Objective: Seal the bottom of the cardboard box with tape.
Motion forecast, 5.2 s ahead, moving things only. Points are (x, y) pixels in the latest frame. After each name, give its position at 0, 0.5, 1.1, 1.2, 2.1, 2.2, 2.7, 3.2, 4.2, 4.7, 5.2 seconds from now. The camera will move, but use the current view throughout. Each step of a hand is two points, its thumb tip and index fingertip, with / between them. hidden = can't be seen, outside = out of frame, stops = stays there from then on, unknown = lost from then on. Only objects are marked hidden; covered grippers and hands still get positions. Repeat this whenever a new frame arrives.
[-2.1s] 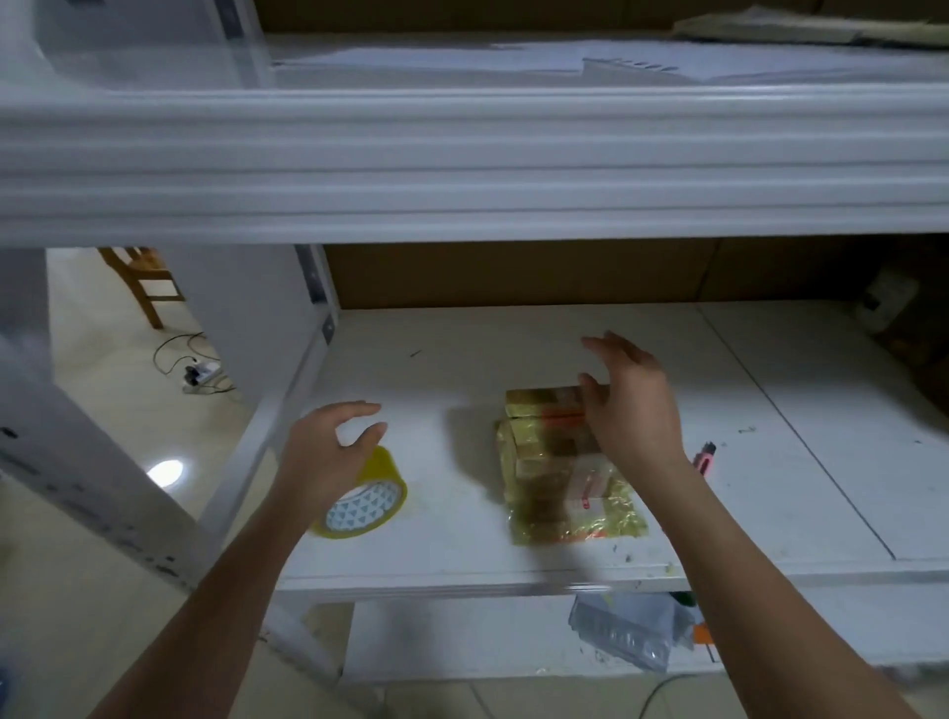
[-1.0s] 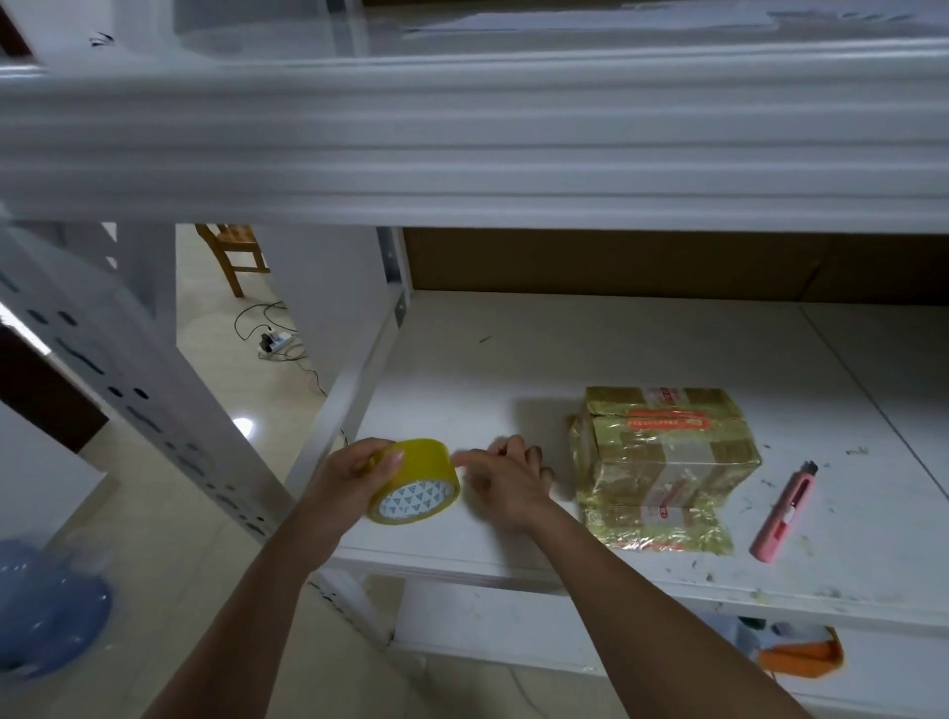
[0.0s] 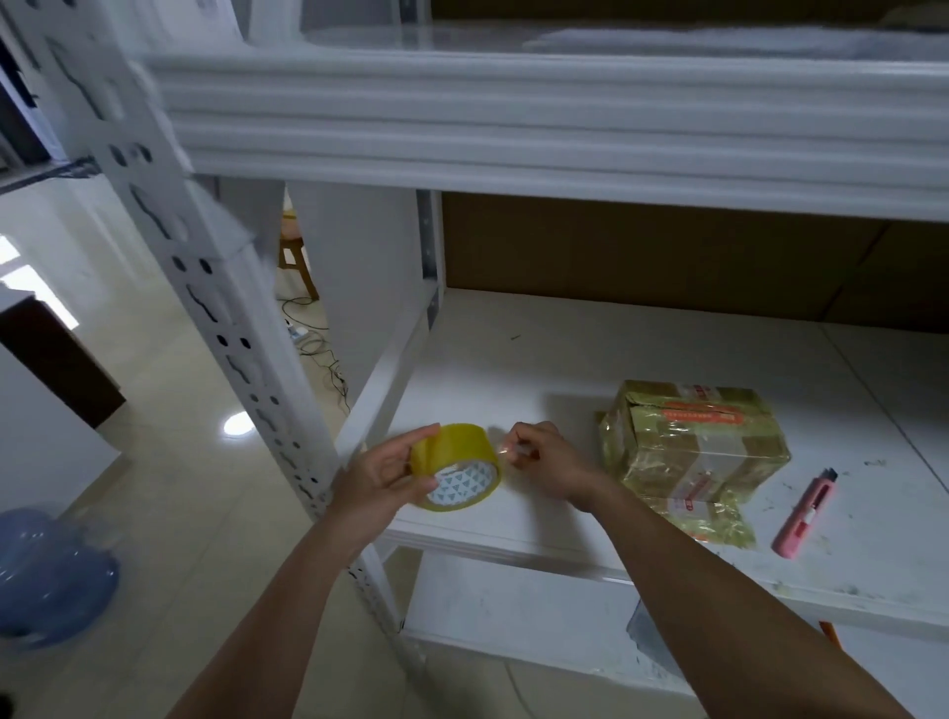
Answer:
yellow tape roll: (455, 467) (487, 362) (703, 376) (704, 385) (718, 390) (721, 390) (712, 390) (714, 385) (677, 388) (640, 381) (583, 428)
small taped cardboard box: (694, 451) (694, 451) (694, 451) (694, 451) (694, 451) (694, 451) (694, 451) (694, 451) (696, 465) (696, 454) (673, 449)
left hand: (440, 484)/(440, 427) (452, 377)/(457, 313) (677, 370)/(703, 316) (678, 386)/(712, 326) (687, 413)/(691, 343) (688, 412)/(698, 342) (679, 409)/(691, 339) (684, 406)/(688, 332) (651, 390)/(690, 331) (615, 384)/(668, 334) (571, 433)/(597, 387)
right hand: (511, 456)/(507, 459) (561, 351)/(556, 349) (781, 396)/(788, 361) (776, 406)/(776, 383) (775, 426)/(779, 400) (767, 431)/(772, 406) (792, 423)/(778, 397) (713, 477)/(762, 394) (713, 458)/(738, 390) (705, 449)/(723, 381) (695, 461)/(708, 385)

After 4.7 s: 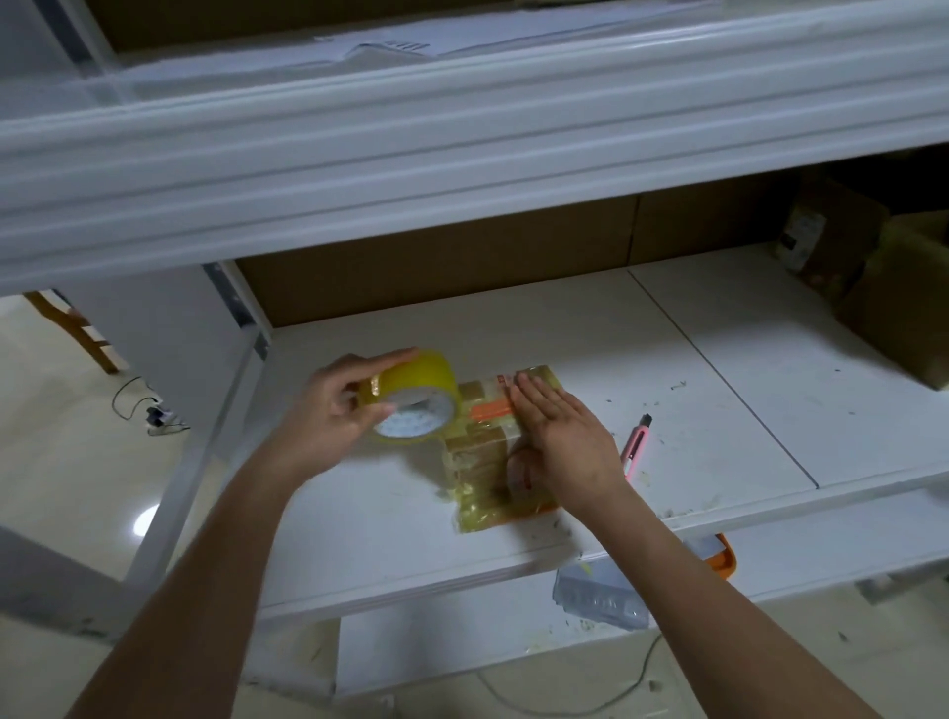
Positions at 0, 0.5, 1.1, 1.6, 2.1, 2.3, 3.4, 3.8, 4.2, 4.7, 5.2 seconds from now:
yellow tape roll: (411, 397) (384, 457) (410, 476) (437, 510) (440, 509) (439, 528) (456, 514) (458, 512) (458, 514) (449, 520) (445, 518)
small taped cardboard box: (501, 443) (486, 443) (496, 424) (503, 409) stops
pink utility knife: (635, 449) (635, 449) (635, 449) (635, 449) (635, 449) (635, 449) (635, 449) (615, 476) (654, 426) (550, 453) (533, 462)
left hand: (397, 405)/(417, 346) (378, 464)/(386, 412) (417, 437)/(409, 421) (463, 452)/(457, 451) (454, 445)/(458, 449) (461, 455)/(459, 469) (462, 448)/(460, 448) (464, 446)/(463, 451) (467, 449)/(461, 452) (458, 454)/(454, 456) (458, 458)/(450, 463)
right hand: (512, 434)/(508, 366) (509, 447)/(500, 373) (458, 460)/(467, 395) (496, 448)/(488, 387) (476, 426)/(487, 399) (484, 424)/(493, 398) (633, 414)/(631, 420) (635, 481)/(625, 465) (623, 426)/(638, 431) (503, 439)/(497, 437) (502, 463)/(497, 465)

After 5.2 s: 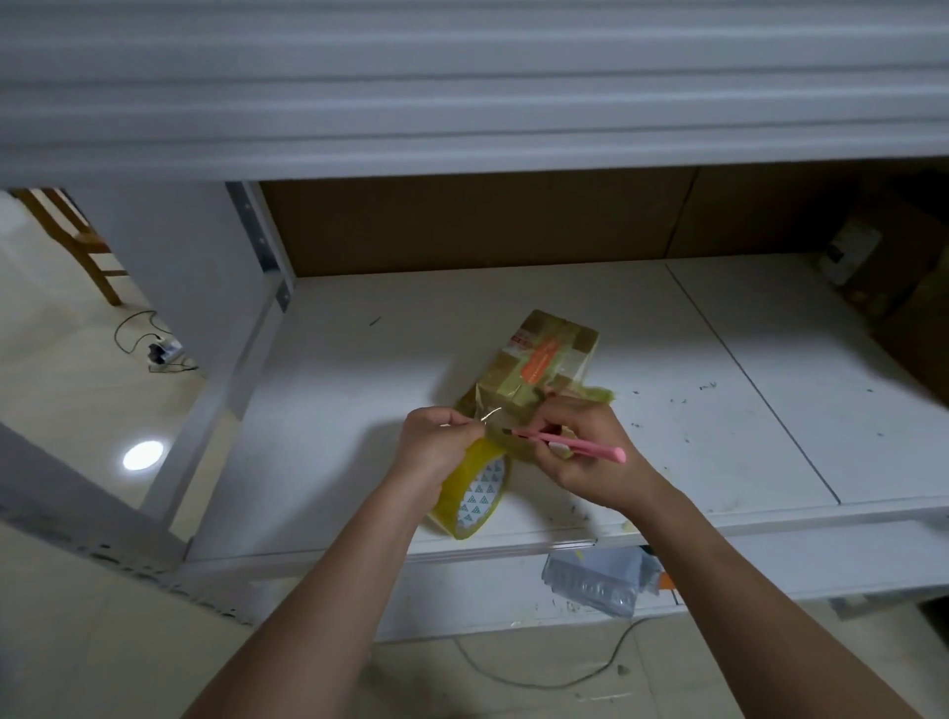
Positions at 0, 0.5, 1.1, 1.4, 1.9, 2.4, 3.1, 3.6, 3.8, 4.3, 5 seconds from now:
yellow tape roll: (472, 488) (447, 493) (457, 496) (426, 500) (347, 478) (323, 475) (320, 462) stops
small taped cardboard box: (535, 377) (535, 377) (535, 377) (535, 377) (535, 377) (535, 377) (539, 389) (540, 391) stops
pink utility knife: (569, 443) (680, 402) (658, 436) stops
left hand: (487, 430)/(479, 434) (457, 426)/(453, 435) (460, 411)/(466, 437) (449, 418)/(454, 452) (362, 428)/(340, 457) (360, 412)/(349, 425) (489, 434)/(544, 384) (520, 447)/(548, 399) (537, 434)/(546, 392) (547, 443)/(543, 397) (425, 407)/(429, 375)
right hand: (535, 441)/(530, 442) (610, 372)/(612, 365) (601, 448)/(590, 436) (452, 459)/(460, 471) (411, 436)/(418, 458) (401, 457)/(411, 454) (574, 439)/(543, 371) (540, 434)/(552, 390) (544, 443)/(551, 389) (546, 449)/(549, 392) (540, 447)/(566, 339)

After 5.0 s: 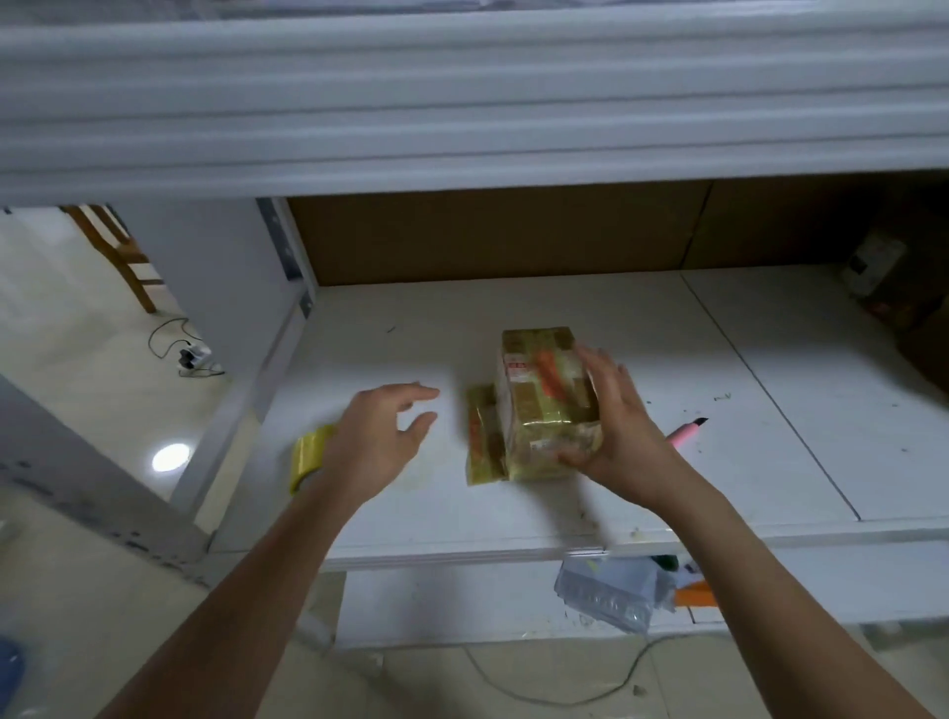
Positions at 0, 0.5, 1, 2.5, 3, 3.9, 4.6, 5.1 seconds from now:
yellow tape roll: (314, 458) (335, 471) (328, 472) (478, 416) (474, 444) (478, 445) (469, 458) (437, 475)
small taped cardboard box: (544, 403) (542, 399) (542, 399) (542, 399) (542, 399) (537, 394) (533, 387) (529, 391)
left hand: (432, 411)/(436, 379) (349, 437)/(355, 435) (341, 440)/(347, 433) (515, 439)/(503, 402) (511, 462)/(500, 427) (516, 456)/(500, 426) (473, 422)/(477, 420) (472, 431)/(471, 438)
right hand: (544, 451)/(570, 346) (414, 461)/(392, 448) (427, 451)/(420, 457) (616, 397)/(626, 386) (590, 412)/(596, 411) (535, 445)/(554, 389) (529, 409)/(535, 403) (539, 405)/(529, 390)

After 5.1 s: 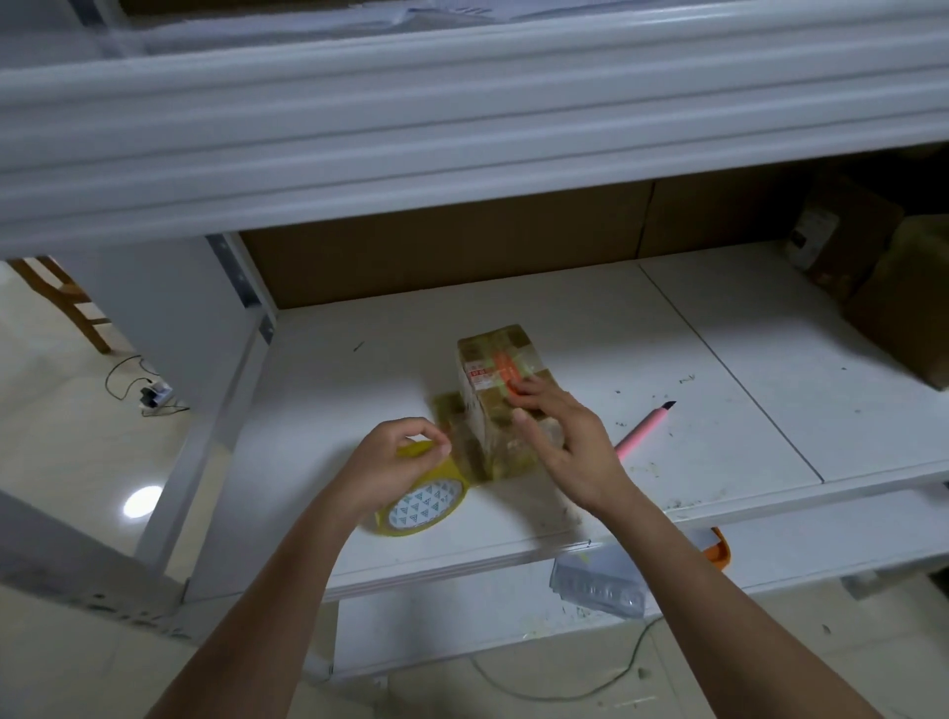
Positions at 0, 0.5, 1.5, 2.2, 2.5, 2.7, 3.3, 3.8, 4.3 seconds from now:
yellow tape roll: (420, 491) (422, 492) (416, 496) (404, 509) (410, 508) (409, 507) (379, 521) (315, 518) (280, 510)
pink utility knife: (639, 433) (623, 469) (518, 485) (624, 443) (627, 450) (628, 440) stops
left hand: (451, 442)/(451, 450) (444, 429)/(451, 448) (434, 429)/(438, 454) (424, 440)/(429, 467) (421, 443)/(430, 465) (418, 453)/(424, 469) (373, 487)/(397, 483) (328, 502)/(290, 428) (321, 503)/(314, 454)
right hand: (514, 409)/(504, 395) (642, 460)/(634, 452) (490, 463)/(495, 471) (599, 419)/(603, 408) (634, 468)/(631, 430) (581, 467)/(566, 443) (391, 474)/(399, 447) (376, 467)/(379, 480) (376, 475)/(401, 475)

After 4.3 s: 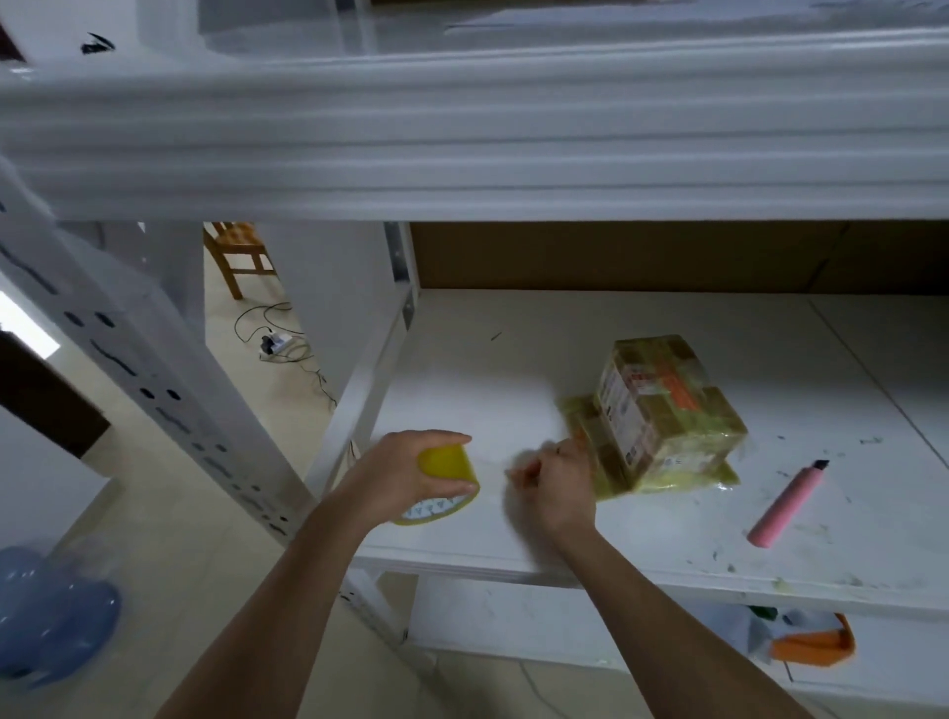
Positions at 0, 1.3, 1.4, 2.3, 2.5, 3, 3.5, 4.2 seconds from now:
yellow tape roll: (439, 483) (461, 468) stops
left hand: (475, 485)/(470, 436) (675, 452)/(680, 427) (670, 450)/(680, 428) (621, 427)/(667, 422) (632, 424)/(647, 394) (670, 471)/(645, 416) (669, 479)/(647, 426) (662, 458)/(649, 431)
right hand: (509, 468)/(530, 474) (699, 449)/(698, 414) (698, 447)/(698, 415) (745, 454)/(711, 423) (741, 452)/(716, 420) (735, 455)/(713, 416) (733, 456)/(713, 418) (709, 455)/(708, 422)

